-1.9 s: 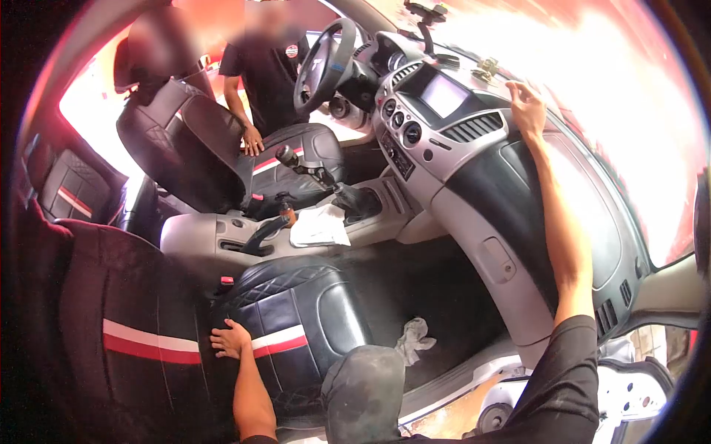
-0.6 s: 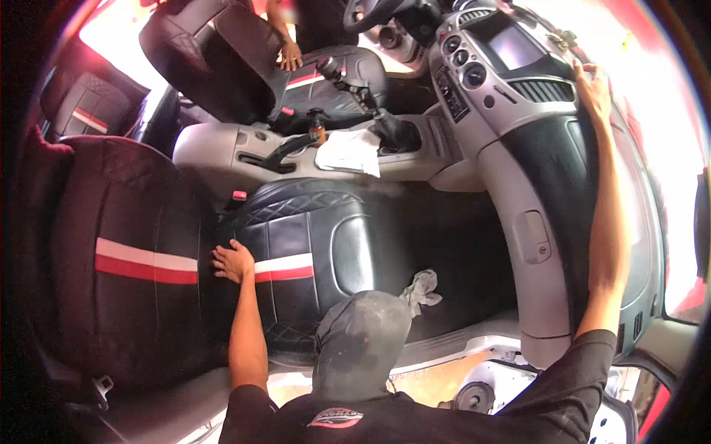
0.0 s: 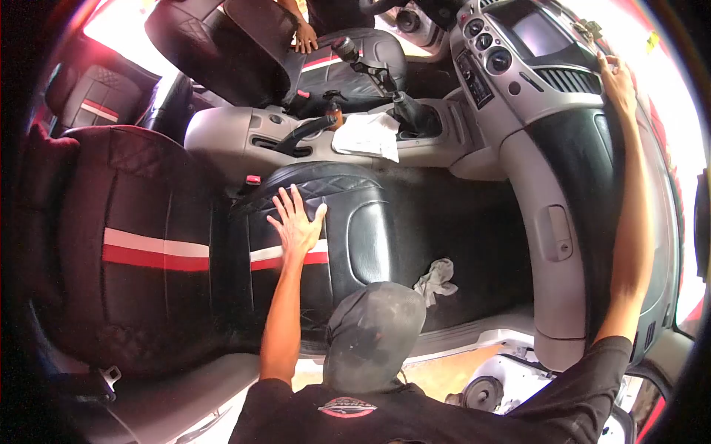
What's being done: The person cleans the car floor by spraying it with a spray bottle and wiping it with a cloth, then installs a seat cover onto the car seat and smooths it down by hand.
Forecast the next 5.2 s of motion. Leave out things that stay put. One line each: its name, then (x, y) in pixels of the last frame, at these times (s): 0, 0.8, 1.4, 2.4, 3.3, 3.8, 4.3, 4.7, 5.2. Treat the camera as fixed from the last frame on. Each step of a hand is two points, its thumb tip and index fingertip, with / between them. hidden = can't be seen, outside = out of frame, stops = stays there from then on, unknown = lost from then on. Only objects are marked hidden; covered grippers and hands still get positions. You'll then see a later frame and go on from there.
left hand: (320, 206)/(287, 188) (292, 217)/(281, 202) (363, 180)/(355, 161) (445, 195)/(414, 214) outside/(600, 436) outside outside (600, 439)/(618, 430) unknown

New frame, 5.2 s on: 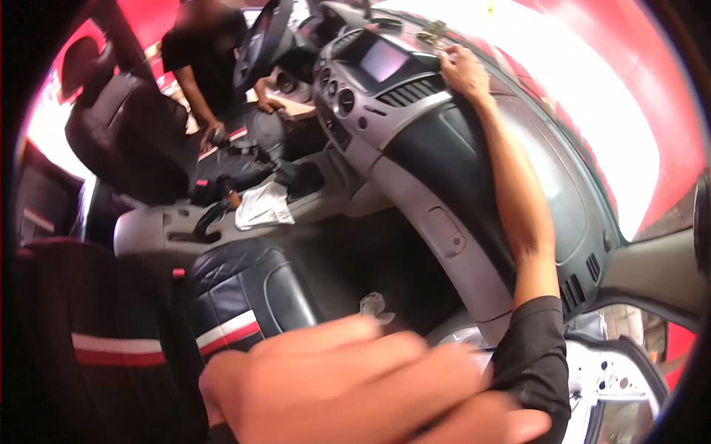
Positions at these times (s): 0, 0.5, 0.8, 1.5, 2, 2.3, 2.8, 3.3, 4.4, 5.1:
left hand: (490, 424)/(502, 411) (494, 436)/(454, 428) outside outside outside (339, 435)/(299, 415) (187, 313)/(172, 316) (190, 310)/(169, 313) (183, 317)/(168, 313) (177, 310)/(169, 311)

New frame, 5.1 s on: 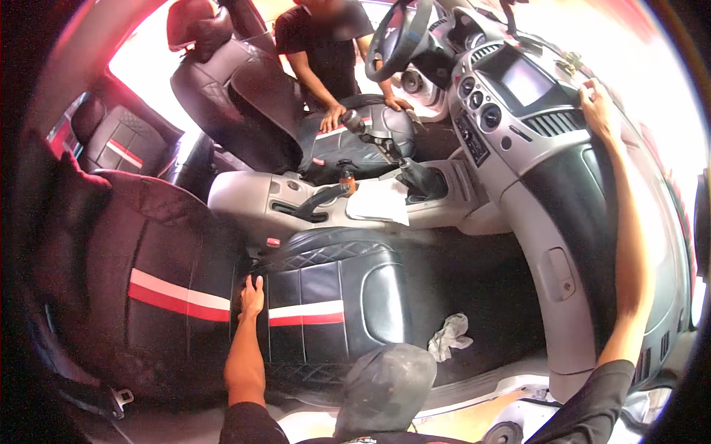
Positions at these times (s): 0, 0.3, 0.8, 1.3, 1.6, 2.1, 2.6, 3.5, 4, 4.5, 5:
left hand: (259, 276)/(249, 274) (256, 273)/(248, 274) (259, 276)/(248, 274) (257, 271)/(249, 272) (256, 270)/(251, 275) (261, 268)/(248, 273) (264, 264)/(246, 273) (261, 270)/(248, 273) (259, 264)/(249, 270) (257, 257)/(254, 268) (258, 258)/(254, 267)
right hand: (581, 87)/(586, 87) (580, 86)/(585, 86) (580, 86)/(585, 87) (581, 86)/(585, 86) (581, 86)/(585, 86) (581, 87)/(586, 87) (580, 87)/(585, 86) (588, 81)/(588, 73) (581, 85)/(584, 71) (590, 83)/(593, 73) (590, 85)/(591, 80)

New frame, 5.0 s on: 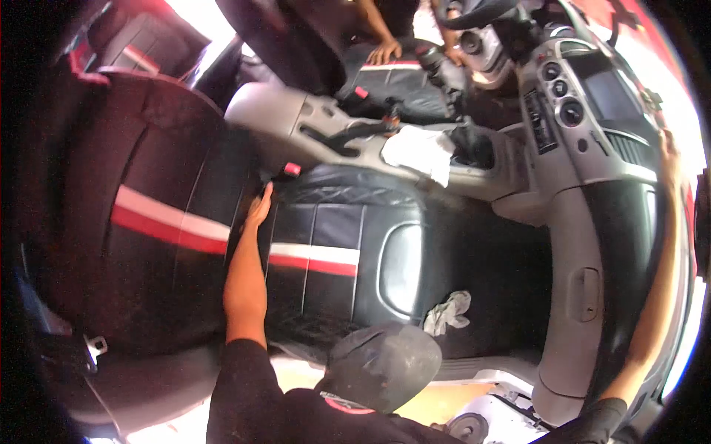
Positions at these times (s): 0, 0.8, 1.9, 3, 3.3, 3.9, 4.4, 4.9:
left hand: (270, 183)/(263, 192) (265, 190)/(262, 195) (270, 224)/(252, 211) (266, 184)/(256, 195) (265, 185)/(258, 198) (267, 209)/(253, 206) (276, 267)/(249, 254) (260, 217)/(248, 217)

